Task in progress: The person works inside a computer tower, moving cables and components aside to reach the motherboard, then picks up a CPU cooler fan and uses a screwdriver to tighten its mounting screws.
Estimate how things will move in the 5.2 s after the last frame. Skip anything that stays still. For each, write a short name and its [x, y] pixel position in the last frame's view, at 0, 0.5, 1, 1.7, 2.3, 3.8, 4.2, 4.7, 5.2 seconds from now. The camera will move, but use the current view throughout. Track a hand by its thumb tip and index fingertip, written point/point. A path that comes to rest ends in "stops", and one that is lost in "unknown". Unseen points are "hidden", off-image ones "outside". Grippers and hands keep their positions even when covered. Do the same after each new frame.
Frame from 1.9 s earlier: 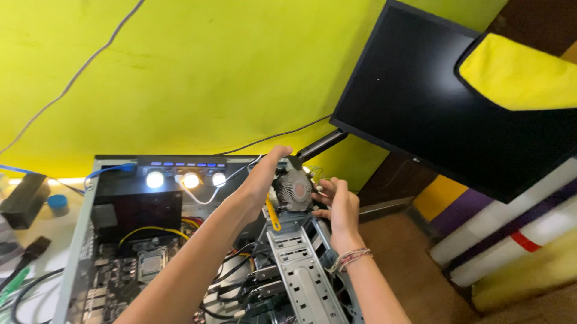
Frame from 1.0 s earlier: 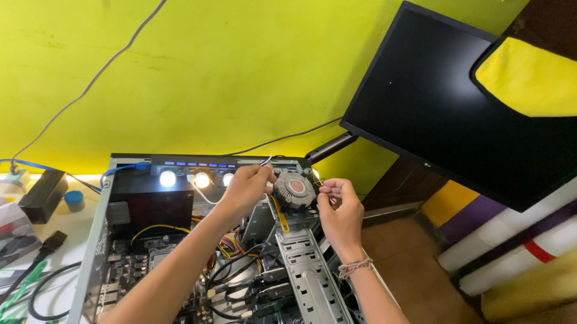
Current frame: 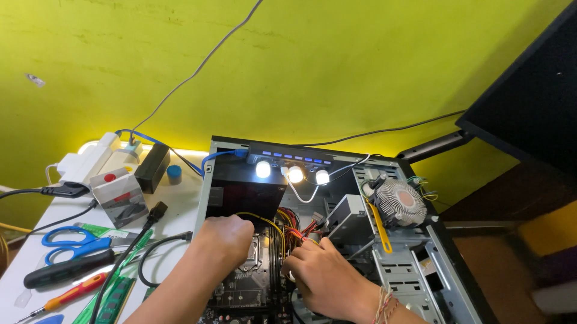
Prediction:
left hand: [229, 246]/[231, 254] [227, 247]/[229, 257] [227, 252]/[234, 249] [240, 246]/[239, 249] [236, 252]/[233, 252] [236, 259]/[235, 255] [236, 256]/[237, 253] [262, 232]/[253, 246] outside
right hand: [301, 275]/[294, 277] [303, 289]/[294, 283] [300, 288]/[295, 286] [290, 284]/[273, 273] [282, 273]/[265, 265] [268, 276]/[269, 270] [271, 283]/[260, 270] [276, 253]/[284, 264] outside

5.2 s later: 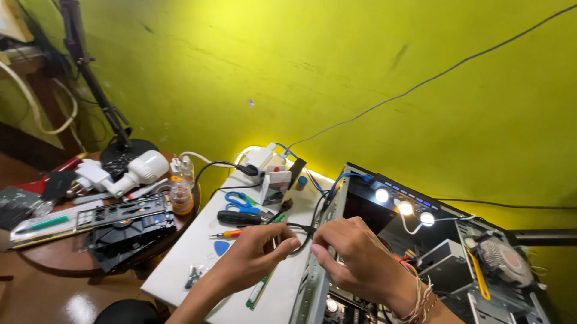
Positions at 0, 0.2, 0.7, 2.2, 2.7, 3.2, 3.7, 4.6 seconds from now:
left hand: [299, 241]/[292, 257] [242, 255]/[250, 259] [212, 283]/[219, 278] outside outside outside outside [543, 314]/[531, 319]
right hand: [315, 249]/[318, 251] [275, 259]/[261, 242] [231, 278]/[229, 278] outside outside outside outside outside

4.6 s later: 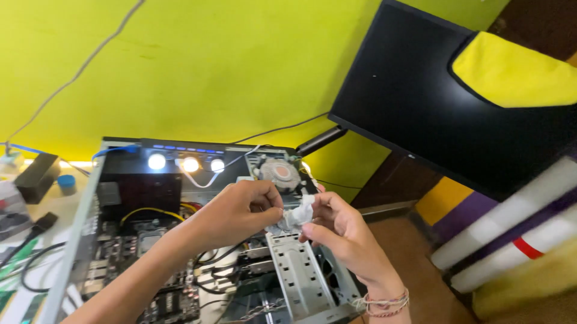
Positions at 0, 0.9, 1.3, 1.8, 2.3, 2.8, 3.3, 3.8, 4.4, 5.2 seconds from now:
crumpled white tissue: [298, 214] [161, 204] [152, 223] hidden hidden hidden hidden hidden hidden hidden
left hand: [280, 211]/[276, 219] [142, 185]/[150, 186] [138, 165]/[141, 171] [151, 186]/[148, 190] [152, 189]/[147, 193] [147, 188]/[146, 191] [145, 189]/[144, 191] [152, 190]/[145, 194] [153, 190]/[147, 193] [156, 189]/[151, 193]
right hand: [303, 226]/[304, 212] [140, 212]/[147, 204] [157, 223]/[160, 219] [152, 236]/[157, 229] [150, 238]/[160, 231] [144, 241]/[160, 231] [144, 243]/[162, 231] [170, 240]/[178, 240] [179, 235]/[184, 235] [168, 237]/[174, 231]

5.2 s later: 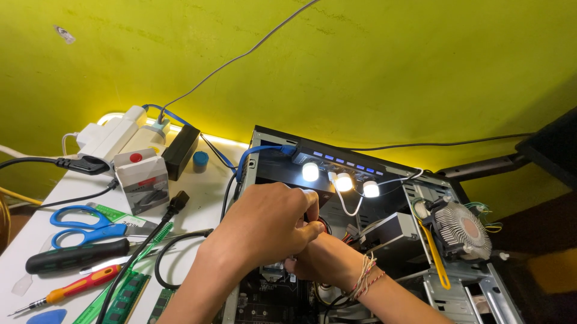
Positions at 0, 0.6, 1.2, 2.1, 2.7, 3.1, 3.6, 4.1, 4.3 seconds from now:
crumpled white tissue: hidden hidden hidden hidden [285, 261] [281, 263] [277, 266] [272, 269] [279, 270]
right hand: [294, 265]/[306, 264] [308, 249]/[296, 263] [302, 242]/[299, 256] [295, 246]/[301, 259] [272, 271]/[279, 239] [280, 274]/[282, 257] [289, 267]/[285, 253] [287, 272]/[287, 264] [283, 272]/[285, 266]

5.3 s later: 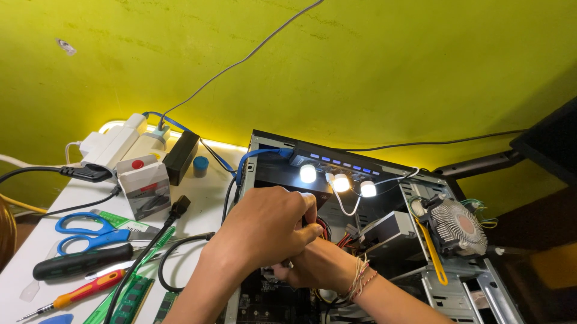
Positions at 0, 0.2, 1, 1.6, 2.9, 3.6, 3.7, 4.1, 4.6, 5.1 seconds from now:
crumpled white tissue: [288, 265] hidden hidden hidden [288, 254] [384, 318] outside [554, 242] [493, 222] [502, 226]
yellow and black power cable: hidden hidden hidden hidden hidden [315, 250] [323, 241] [294, 231] stops
left hand: [318, 227]/[304, 226] [318, 227]/[305, 227] [318, 227]/[304, 228] [320, 228]/[306, 223] [318, 228]/[305, 231] [326, 256]/[314, 255] [354, 272]/[341, 262] [544, 318]/[496, 197] [487, 275]/[462, 201] [487, 275]/[462, 201]
right hand: [280, 268]/[288, 264] [284, 270]/[290, 266] [281, 272]/[280, 268] [287, 274]/[286, 268] [283, 259]/[282, 250] outside outside [557, 253]/[548, 237] [504, 224]/[489, 215] [515, 228]/[499, 221]

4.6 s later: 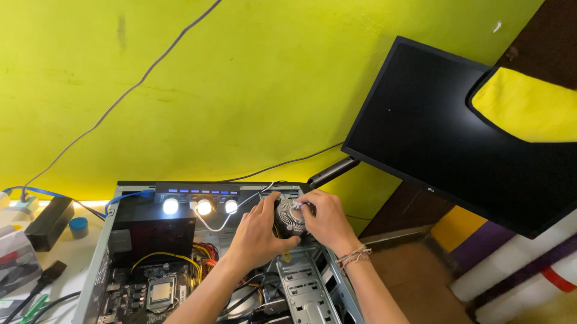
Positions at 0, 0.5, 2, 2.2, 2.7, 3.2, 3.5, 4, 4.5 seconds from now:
right hand: [304, 205]/[296, 201] [304, 205]/[294, 203] [297, 212]/[287, 204] [296, 210]/[287, 209] [298, 214]/[291, 215] [301, 209]/[294, 206] [302, 208]/[296, 209] [301, 214]/[298, 218] [291, 211]/[290, 210]

